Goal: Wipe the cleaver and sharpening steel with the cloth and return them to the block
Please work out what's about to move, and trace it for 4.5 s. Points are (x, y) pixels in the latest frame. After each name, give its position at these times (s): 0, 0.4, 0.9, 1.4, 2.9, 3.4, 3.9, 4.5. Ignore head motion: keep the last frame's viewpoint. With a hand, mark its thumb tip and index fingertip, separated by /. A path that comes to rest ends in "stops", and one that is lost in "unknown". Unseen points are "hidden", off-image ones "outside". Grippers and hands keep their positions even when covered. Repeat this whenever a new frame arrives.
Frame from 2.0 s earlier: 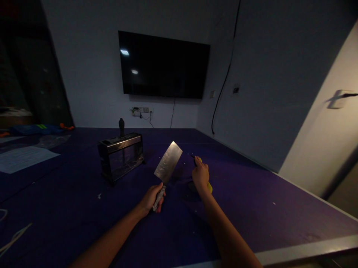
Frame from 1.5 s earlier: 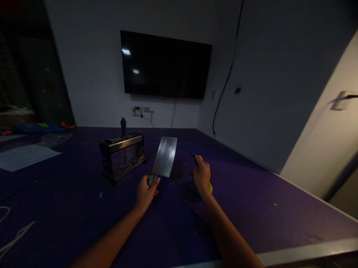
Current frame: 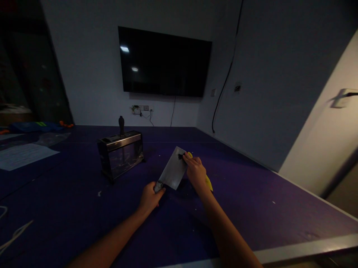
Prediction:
steel cleaver: (172, 172) (164, 161) (173, 175) (173, 162) (115, 122) (117, 123) (116, 125) (129, 122)
yellow and grey cloth: (205, 178) (187, 182) (206, 178) (186, 181) (207, 183) stops
left hand: (164, 188)/(161, 190) (156, 182)/(154, 183) (163, 190)/(160, 192) (161, 187)/(159, 189) (94, 118)/(91, 118) (93, 119)/(92, 121) (94, 118)/(93, 118) (129, 108)/(129, 112)
right hand: (189, 165)/(181, 157) (164, 181)/(154, 178) (189, 164)/(180, 155) (164, 181)/(153, 177) (193, 167)/(186, 161) stops

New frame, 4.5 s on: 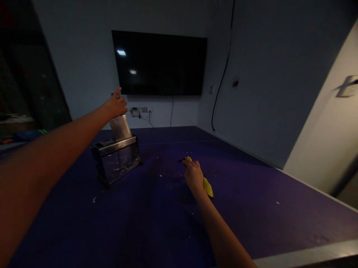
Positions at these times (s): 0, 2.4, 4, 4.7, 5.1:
steel cleaver: (120, 126) (128, 131) stops
black-handled sharpening steel: hidden (170, 167) (160, 170) stops
yellow and grey cloth: (206, 185) (182, 194) (169, 200) stops
left hand: (121, 111)/(122, 115) (173, 212)/(178, 211) (169, 194)/(166, 201) (167, 198)/(162, 203) (165, 200)/(158, 204)
right hand: (189, 169)/(181, 162) (173, 169)/(169, 171) (159, 174)/(160, 180) stops

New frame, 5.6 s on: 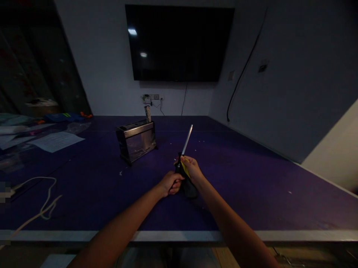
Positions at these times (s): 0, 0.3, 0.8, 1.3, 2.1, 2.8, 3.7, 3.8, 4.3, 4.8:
black-handled sharpening steel: (183, 153) (183, 153) (184, 154) (186, 154) (190, 154) (190, 154) (192, 156) (193, 157) stops
yellow and grey cloth: (187, 179) (186, 179) (185, 177) (187, 178) (190, 175) (190, 175) (195, 174) (196, 174) (198, 172) (198, 172)
left hand: (184, 178)/(177, 181) (180, 176)/(178, 181) (177, 175)/(177, 177) (181, 176)/(179, 180) (183, 175)/(181, 180) (183, 177)/(180, 181) (186, 179)/(182, 181) (187, 180)/(183, 182) (189, 184)/(182, 185) (188, 184)/(182, 186)
right hand: (180, 157)/(178, 161) (180, 156)/(178, 162) (181, 156)/(179, 161) (182, 156)/(181, 161) (188, 152)/(186, 156) (190, 151)/(187, 155) (195, 150)/(192, 153) (196, 150)/(194, 153) (199, 148)/(196, 152) (201, 149)/(198, 153)

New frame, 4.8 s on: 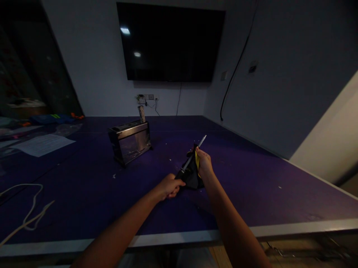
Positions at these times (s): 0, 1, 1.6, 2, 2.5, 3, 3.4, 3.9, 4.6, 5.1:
black-handled sharpening steel: (190, 159) (189, 162) (187, 163) (189, 161) (187, 162) (187, 163) (186, 163) (188, 165) (190, 166) (191, 168)
yellow and grey cloth: (194, 171) (194, 172) (194, 172) (194, 170) (193, 173) (194, 172) (193, 174) (195, 173) (200, 171) (202, 169)
left hand: (184, 184)/(177, 187) (179, 183)/(176, 187) (182, 188)/(174, 187) (176, 181)/(174, 186) (173, 180)/(172, 184) (180, 188)/(171, 188) (172, 180)/(170, 183) (180, 190)/(171, 188) (175, 183)/(175, 187) (181, 191)/(175, 191)
right hand: (195, 148)/(193, 152) (197, 148)/(195, 151) (196, 148)/(194, 151) (197, 148)/(195, 150) (196, 149)/(194, 152) (196, 149)/(194, 152) (196, 149)/(195, 152) (197, 149)/(196, 152) (205, 148)/(204, 152) (208, 148)/(207, 151)

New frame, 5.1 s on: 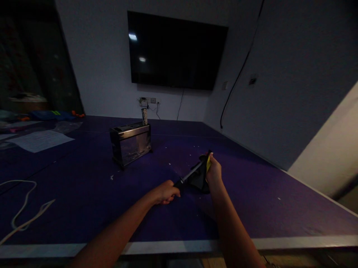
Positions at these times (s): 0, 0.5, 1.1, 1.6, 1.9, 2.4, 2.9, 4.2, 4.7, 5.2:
black-handled sharpening steel: (191, 173) (190, 174) (191, 175) (190, 173) (191, 176) (188, 174) (183, 166) (179, 160) stops
yellow and grey cloth: (201, 175) (202, 175) (202, 175) (202, 175) (203, 176) (198, 176) (187, 179) (180, 182) stops
left hand: (179, 196)/(173, 196) (181, 199)/(173, 197) (182, 201)/(172, 197) (174, 190)/(172, 193) (181, 201)/(173, 198) (179, 198)/(173, 195) (177, 190)/(173, 189) (171, 181)/(171, 185) (175, 186)/(167, 188) (170, 179)/(169, 184)
right hand: (209, 154)/(207, 157) (209, 154)/(208, 157) (211, 153)/(209, 156) (211, 154)/(210, 156) (211, 154)/(210, 156) (206, 154)/(202, 156) (190, 155)/(186, 158) (176, 161)/(175, 166) (178, 161)/(174, 162) (179, 160)/(177, 165)

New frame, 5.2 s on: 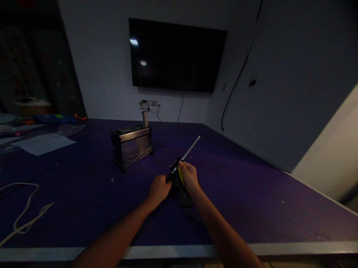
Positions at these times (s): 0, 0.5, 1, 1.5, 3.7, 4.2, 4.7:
black-handled sharpening steel: (181, 162) (176, 159) (109, 104) (101, 115) (134, 121) stops
yellow and grey cloth: (182, 185) (186, 179) (190, 177) (190, 177) hidden (226, 172) (254, 198)
left hand: (170, 182)/(170, 187) (169, 178)/(168, 186) (93, 122)/(86, 125) (72, 118)/(66, 116) (135, 119)/(142, 121) (120, 129)/(99, 128) (122, 133)/(112, 132)
right hand: (179, 162)/(177, 168) (192, 157)/(187, 161) (198, 156)/(193, 159) (198, 156)/(194, 160) unknown

